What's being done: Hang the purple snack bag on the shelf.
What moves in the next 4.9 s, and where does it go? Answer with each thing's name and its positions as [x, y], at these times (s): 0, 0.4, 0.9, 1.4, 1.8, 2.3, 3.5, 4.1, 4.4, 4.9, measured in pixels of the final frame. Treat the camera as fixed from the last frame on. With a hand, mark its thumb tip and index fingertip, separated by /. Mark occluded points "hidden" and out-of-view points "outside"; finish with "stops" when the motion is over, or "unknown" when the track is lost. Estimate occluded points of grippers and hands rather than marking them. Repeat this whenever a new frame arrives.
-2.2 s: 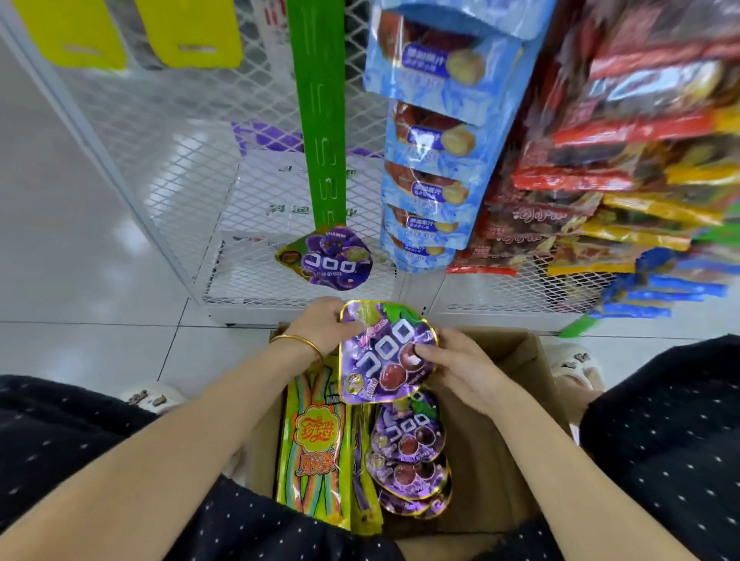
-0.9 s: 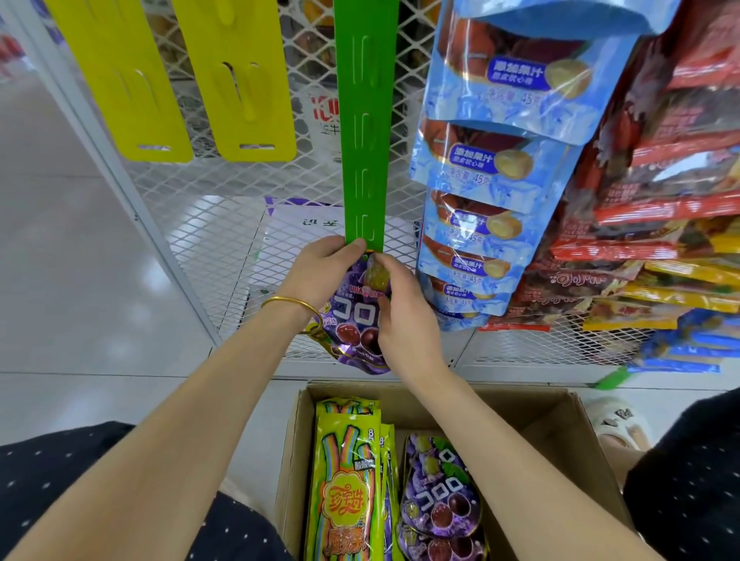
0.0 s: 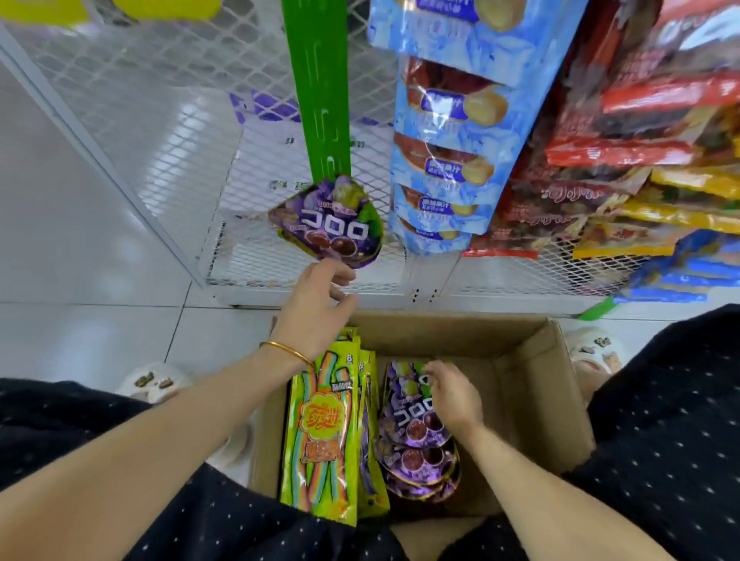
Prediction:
purple grape candy bag: [413, 414] [411, 412] [389, 355] [321, 240] [300, 181] [301, 186] [303, 206] [323, 196] [344, 202] [321, 196]
left hand: [353, 291]/[354, 274] [352, 300]/[353, 284] [377, 321]/[366, 289] [294, 120]/[276, 92] [319, 82]/[321, 105] [320, 81]/[306, 119] [300, 83]/[293, 123] [310, 169]/[285, 134] [324, 234]/[311, 192] [351, 276]/[347, 242]
right hand: [435, 380]/[422, 367] [416, 425]/[443, 389] [408, 338]/[425, 335] [366, 229]/[346, 186] [356, 170]/[332, 101] [359, 180]/[337, 113] [346, 191]/[325, 122] [421, 313]/[401, 269] [428, 410]/[436, 394] [425, 430]/[437, 422]

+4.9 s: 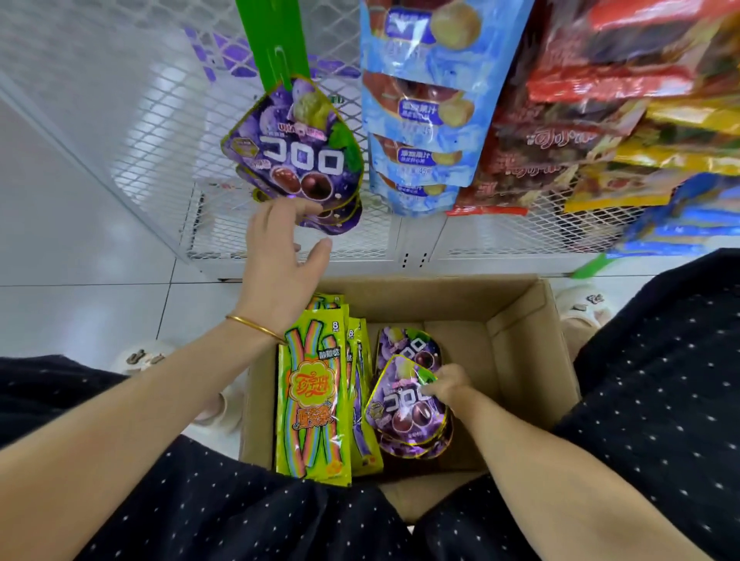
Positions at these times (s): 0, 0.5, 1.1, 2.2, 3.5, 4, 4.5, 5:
purple grape candy bag: [405, 400] [351, 266] [233, 203] [118, 63] [88, 126] stops
purple grape candy bag: hidden [380, 419] [380, 419] [380, 419] [401, 414] [389, 334] [302, 202] [229, 54]
left hand: [327, 241]/[321, 205] [355, 245]/[326, 247] [224, 26]/outside [232, 3]/[257, 12] [356, 271]/[362, 252] [371, 293]/[371, 273] [302, 142]/[293, 149] outside
right hand: [417, 393]/[429, 385] [373, 262]/[381, 211] [328, 212]/[305, 159] [318, 144]/[277, 24] [411, 405]/[428, 399] [401, 324]/[402, 319] [338, 196]/[340, 130] [325, 83]/outside

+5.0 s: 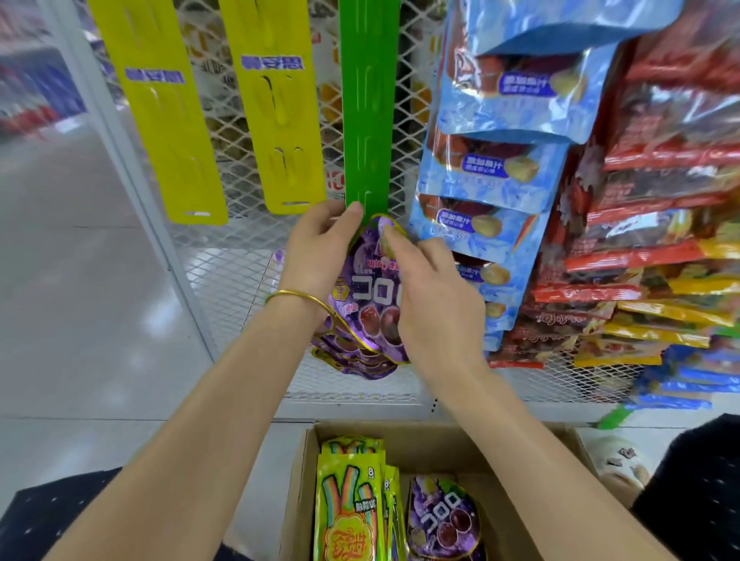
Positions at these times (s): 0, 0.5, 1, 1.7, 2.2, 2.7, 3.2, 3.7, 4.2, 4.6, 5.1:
purple grape candy bag: [372, 289] [368, 269] [364, 285] [361, 285] [366, 279] [351, 265] stops
purple grape candy bag: [442, 516] [442, 516] [442, 516] [442, 516] [442, 516] [442, 516] [435, 511] [434, 508] [435, 439] [408, 368] [371, 248]
left hand: [359, 203]/[363, 208] [375, 174]/[373, 195] [360, 180]/[365, 200] [360, 181]/[363, 217] [338, 261]/[333, 230] [410, 411]/[416, 391] [408, 415]/[416, 399] [400, 420]/[407, 407] [411, 432]/[395, 427] [377, 341]/[378, 337] [346, 127]/[334, 98]
right hand: [410, 293]/[384, 214] [417, 258]/[389, 175] [403, 264]/[379, 197] [396, 268]/[372, 199] [412, 325]/[395, 268] [467, 465]/[454, 445] [454, 520]/[479, 504] [456, 511]/[463, 507] [478, 445]/[483, 427] [428, 367]/[420, 340] [424, 262]/[390, 186]

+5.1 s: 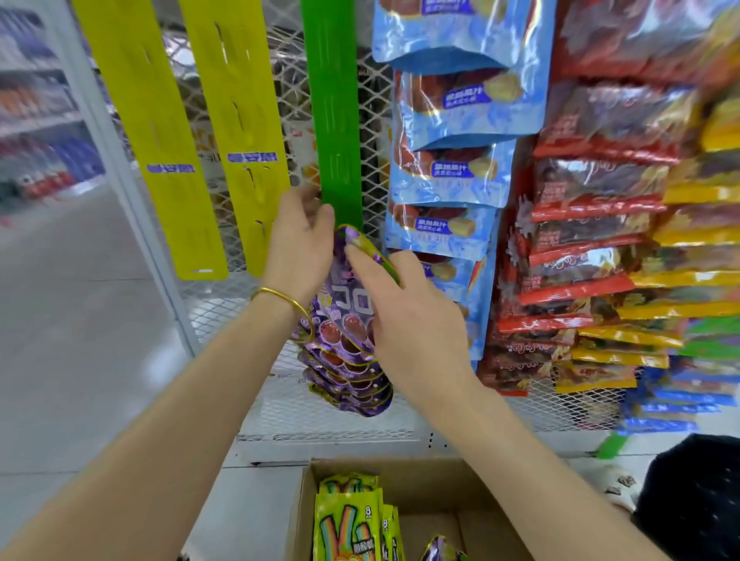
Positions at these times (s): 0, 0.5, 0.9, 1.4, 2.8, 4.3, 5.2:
purple grape candy bag: [347, 295] [340, 276] [344, 287] [353, 297] [343, 320] stops
purple grape candy bag: [439, 549] [439, 549] [439, 549] [439, 549] outside [347, 235] [339, 267]
left hand: [323, 199]/[313, 176] [334, 184]/[337, 214] [337, 183]/[340, 203] [329, 249]/[326, 199] [380, 451]/[390, 435] [326, 128]/[324, 167] [325, 151]/[332, 150]
right hand: [388, 305]/[358, 245] [368, 278]/[355, 200] [368, 280]/[358, 206] [392, 333]/[371, 280] outside [371, 195]/[344, 125] [372, 247]/[357, 167]

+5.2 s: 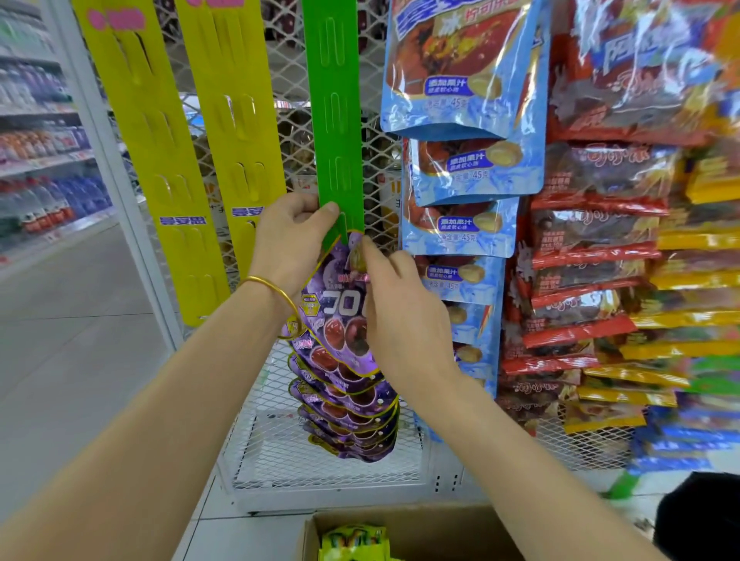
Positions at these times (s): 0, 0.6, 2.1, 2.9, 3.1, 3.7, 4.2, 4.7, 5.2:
purple grape candy bag: [342, 307] [350, 296] [347, 338] stops
purple grape candy bag: hidden hidden outside [385, 364] [355, 270] [338, 232] [344, 249] [340, 234] [342, 258]
left hand: [333, 204]/[340, 203] [334, 334]/[330, 290] [398, 508]/[402, 483] [324, 244]/[325, 236] [306, 151]/[309, 150] [336, 144]/[344, 144] [336, 160]/[345, 144] [335, 138]/[345, 140] [327, 144]/[327, 146]
right hand: [380, 295]/[364, 220] [422, 421]/[405, 371] [468, 558]/[476, 554] [394, 320]/[378, 296] [372, 223]/[348, 195] [364, 192]/[342, 144] [367, 210]/[350, 161] [360, 190]/[345, 133] [362, 223]/[348, 169]

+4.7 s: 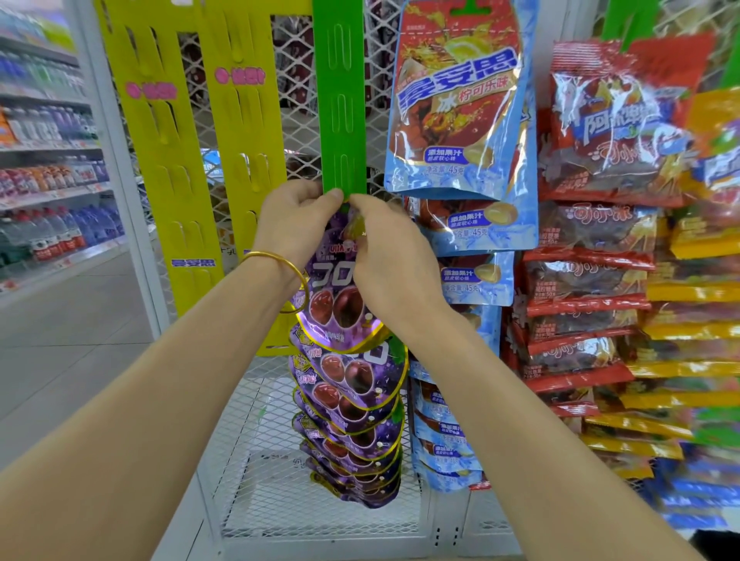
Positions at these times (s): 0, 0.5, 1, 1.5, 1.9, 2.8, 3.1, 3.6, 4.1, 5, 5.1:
purple grape candy bag: [341, 281] [343, 304] [350, 299] [343, 322] stops
purple grape candy bag: outside outside outside outside outside outside [380, 436] [333, 234] [328, 224] [334, 248] [334, 247]
left hand: [340, 191]/[348, 194] [332, 196]/[332, 197] [341, 312]/[331, 271] outside outside [397, 520]/[383, 528] [329, 319]/[328, 311] [322, 122]/[325, 148] [342, 145]/[341, 155] [337, 152]/[340, 165] [331, 164]/[345, 155]
right hand: [362, 240]/[349, 188] [363, 270]/[350, 220] [387, 357]/[361, 321] outside outside [427, 537]/[440, 495] [398, 395]/[371, 355] [365, 224]/[348, 144] [356, 221]/[348, 144] [378, 242]/[362, 162] [381, 252]/[359, 170]

